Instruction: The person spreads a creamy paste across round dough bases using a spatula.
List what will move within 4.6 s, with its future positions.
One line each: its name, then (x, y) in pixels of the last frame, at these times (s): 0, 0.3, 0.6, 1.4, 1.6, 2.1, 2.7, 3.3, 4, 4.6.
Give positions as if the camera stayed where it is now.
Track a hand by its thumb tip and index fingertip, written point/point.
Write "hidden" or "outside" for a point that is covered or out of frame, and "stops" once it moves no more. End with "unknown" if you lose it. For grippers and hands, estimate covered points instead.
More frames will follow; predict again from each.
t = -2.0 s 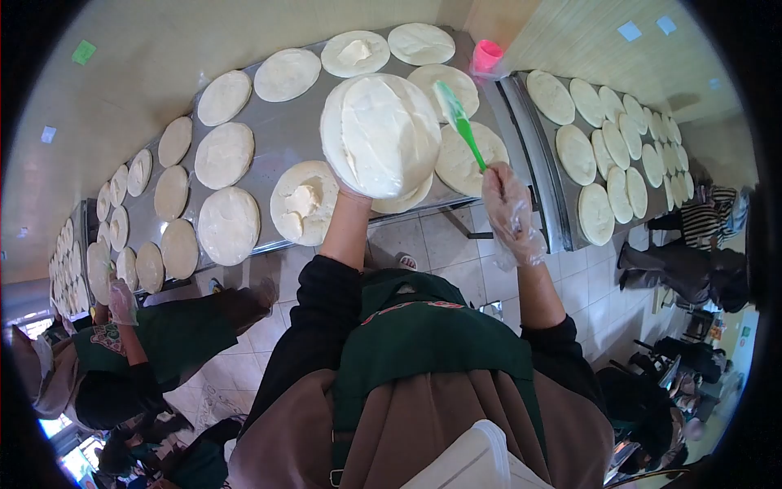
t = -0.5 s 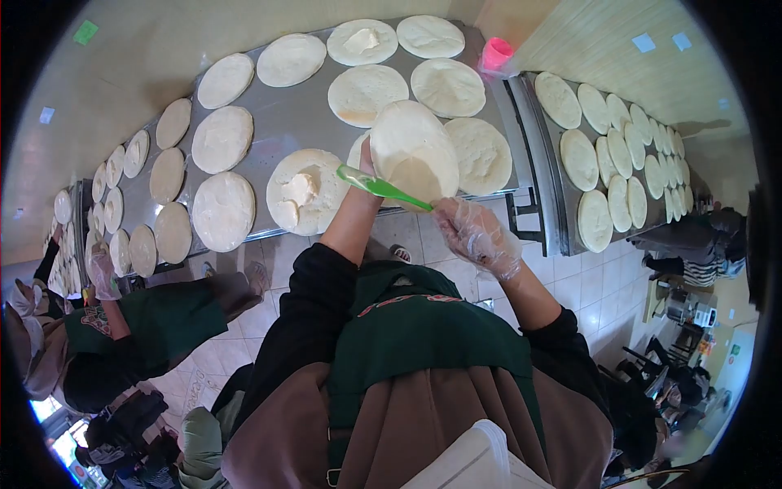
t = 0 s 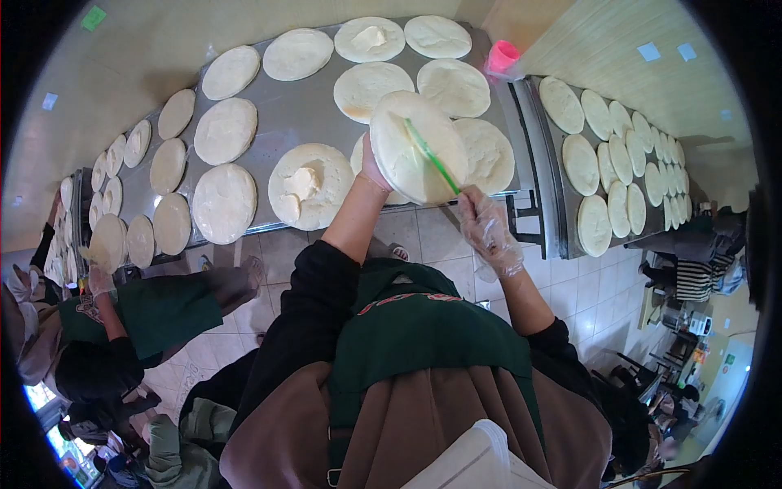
green spatula: (433, 156) (390, 189) (447, 138) (424, 166) (402, 193) (389, 209) (446, 124) (463, 131) (468, 161) (500, 146)
round dough base: (418, 148) (405, 143) (377, 129) (369, 128) (366, 124) (368, 121) (389, 150) hidden hidden hidden
left hand: (379, 120)/(408, 106) (364, 116)/(396, 105) (331, 115)/(365, 96) (322, 120)/(355, 100) (318, 120)/(350, 95) (341, 128)/(370, 107) (359, 136)/(383, 122) unknown
right hand: (465, 196)/(463, 193) (441, 223)/(437, 215) (473, 187)/(470, 184) (459, 212)/(458, 202) (445, 230)/(443, 219) (437, 242)/(434, 233) (479, 168)/(477, 167) (492, 183)/(488, 183) (514, 196)/(516, 191) (528, 189)/(520, 190)

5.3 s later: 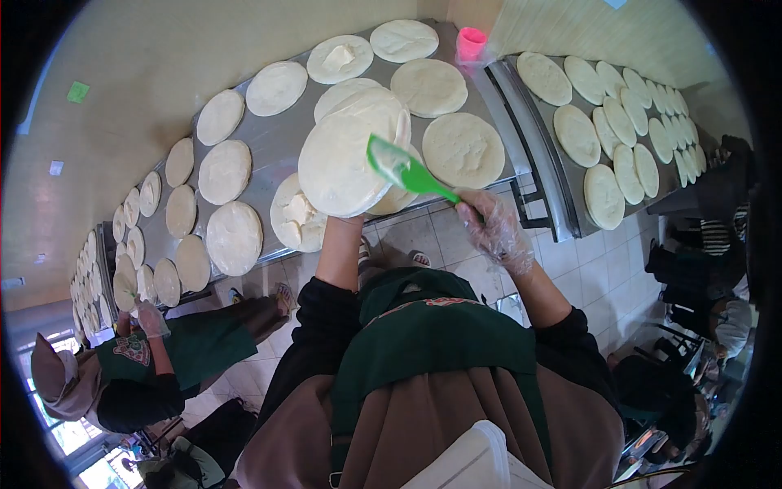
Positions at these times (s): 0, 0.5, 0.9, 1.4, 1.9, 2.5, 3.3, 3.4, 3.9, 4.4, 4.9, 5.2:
green spatula: (418, 178) (450, 135) (425, 179) (447, 142) (416, 179) (408, 137) (346, 191) (355, 168) (348, 137) (324, 125) (326, 137) (359, 138)
round dough base: hidden hidden hidden hidden hidden (347, 159) (313, 173) (282, 166) (264, 137) (267, 142) (274, 139) (274, 139)
round dough base: (298, 214) (298, 214) (298, 214) (298, 214) (298, 214) (298, 214) (298, 214) (298, 214) (298, 214) (298, 214) (265, 199) (256, 204)
right hand: (465, 203)/(462, 193) (499, 173)/(499, 171) (481, 203)/(485, 196) (490, 185)/(489, 186) (464, 216)/(466, 215) (450, 177)/(451, 177) (390, 211)/(388, 215) (388, 197)/(387, 205) (367, 160)/(364, 173) (340, 147)/(338, 160) (345, 159)/(343, 171) (382, 161)/(380, 176)

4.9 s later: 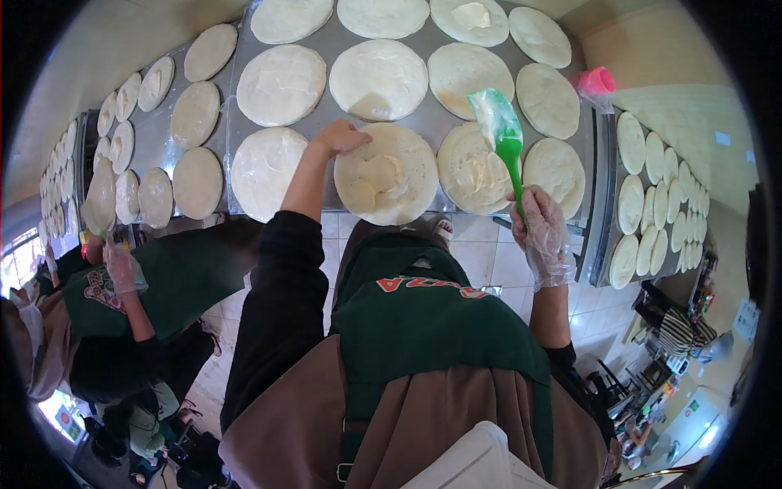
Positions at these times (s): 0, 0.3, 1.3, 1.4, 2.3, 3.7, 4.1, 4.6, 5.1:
green spatula: (507, 147) (542, 174) (590, 203) (572, 196) (534, 193) (554, 187) (523, 212) (564, 187) (575, 198)
round dough base: (386, 174) (396, 191) (462, 201) (480, 207) (557, 212) (580, 222) (565, 213) (563, 221) (556, 224)
left hand: (364, 137)/(358, 141) (360, 153)/(368, 156) (377, 165)/(399, 130) (404, 163)/(423, 129) (488, 157)/(513, 141) (513, 162)/(539, 149) (490, 163)/(519, 149) (501, 169)/(523, 158) (484, 167)/(509, 155)
right hand: (525, 191)/(512, 199) (555, 215)/(541, 223) (597, 244)/(585, 249) (579, 240)/(573, 242) (555, 240)/(553, 238) (565, 232)/(564, 228) (543, 252)/(538, 253) (576, 230)/(575, 226) (582, 241)/(579, 237)

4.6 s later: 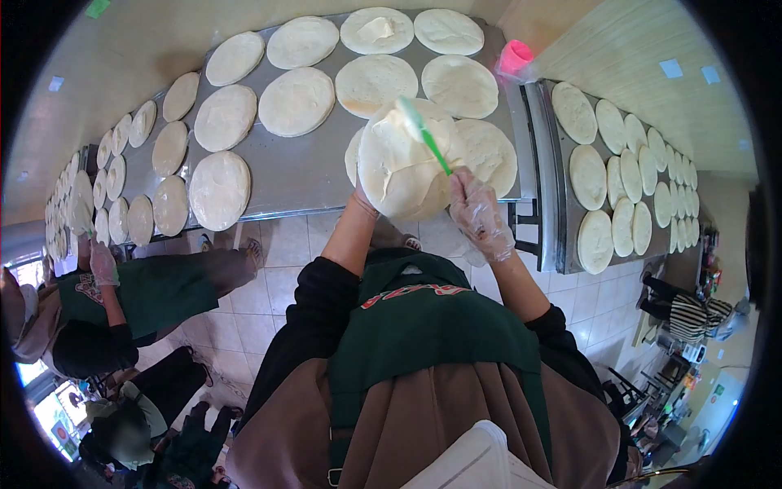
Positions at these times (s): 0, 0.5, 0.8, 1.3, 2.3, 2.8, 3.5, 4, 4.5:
green spatula: (426, 136) (449, 146) (429, 167) (391, 191) (384, 86) (386, 99) (382, 149) (427, 143) (430, 139)
round dough base: (408, 158) (395, 157) (398, 154) (390, 151) (303, 144) (263, 143) (339, 126) (353, 118) (359, 116)
left hand: (371, 141)/(397, 129) (353, 143)/(380, 128) (358, 139)/(385, 123) (353, 137)/(381, 122) unknown
right hand: (457, 177)/(456, 174) (474, 190)/(472, 188) (461, 205)/(460, 205) (426, 230)/(425, 233) (410, 101)/(415, 99) (419, 112)/(419, 112) (432, 170)/(435, 165) (462, 184)/(467, 182) (469, 183)/(472, 182)

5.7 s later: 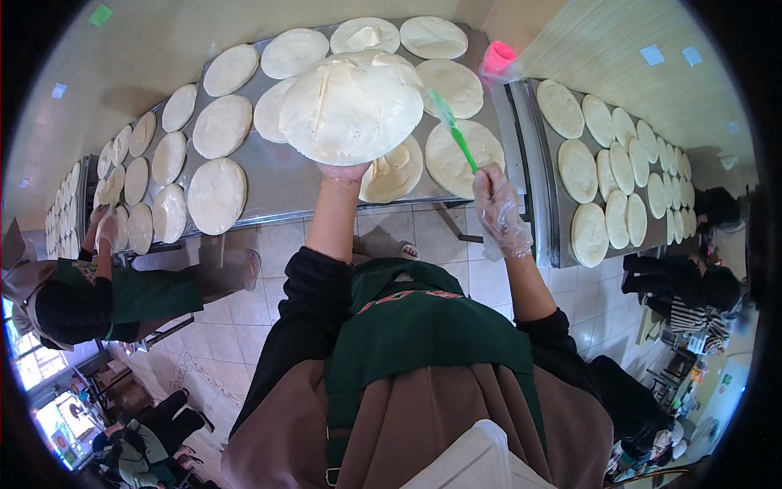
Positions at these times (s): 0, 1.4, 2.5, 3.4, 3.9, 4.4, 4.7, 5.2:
green spatula: (455, 131) (423, 127) (436, 152) (420, 178) (451, 130) (394, 167) (445, 138) (404, 182)
round dough base: (352, 108) (408, 128) (374, 115) (368, 110) (408, 128) stops
left hand: (302, 120)/(340, 88) (356, 108)/(399, 94) (324, 115)/(364, 89) (322, 114)/(354, 84) (354, 119)/(394, 97) (361, 119)/(404, 106) (364, 116)/(402, 97) (366, 112)/(398, 96)
right hand: (480, 175)/(480, 175) (472, 162)/(476, 161) (470, 201)/(475, 199) (453, 219)/(455, 220) (472, 175)/(473, 178) (434, 206)/(438, 206) (471, 185)/(473, 189) (446, 223)/(451, 224)

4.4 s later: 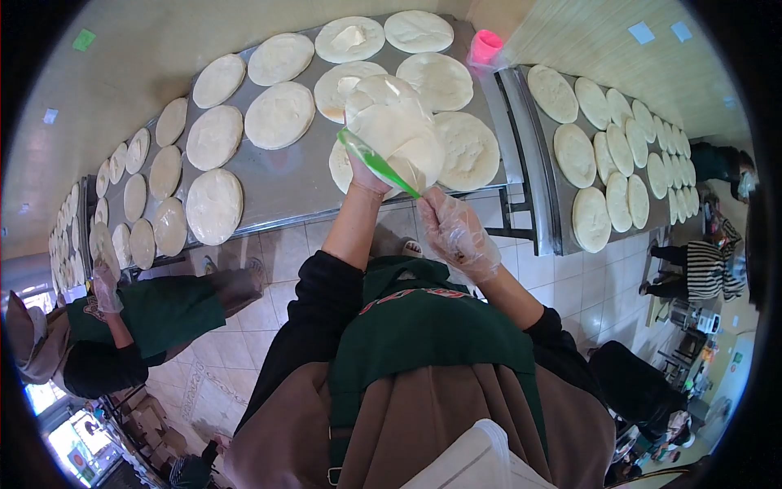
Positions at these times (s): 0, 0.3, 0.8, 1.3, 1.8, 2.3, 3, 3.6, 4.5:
green spatula: (380, 166) (431, 133) (392, 181) (417, 169) (462, 146) (438, 154) (505, 127) (450, 172) (411, 109)
round dough base: (393, 132) (392, 130) (393, 131) (382, 126) (364, 114) (381, 106) (380, 101) (367, 88) (401, 138)
left hand: (345, 120)/(388, 104) (348, 117)/(384, 94) (350, 114)/(381, 94) (338, 119)/(370, 94) (324, 116)/(360, 87) (339, 112)/(372, 81) (328, 109)/(367, 81) (330, 97)/(365, 70) (363, 123)/(391, 107)
right hand: (423, 203)/(427, 203) (461, 179)/(463, 182) (438, 219)/(443, 220) (452, 215)/(458, 216) (479, 197)/(480, 196) (469, 194)/(477, 188) (519, 172)/(510, 180) (488, 209)/(489, 213) (455, 146)/(458, 146)

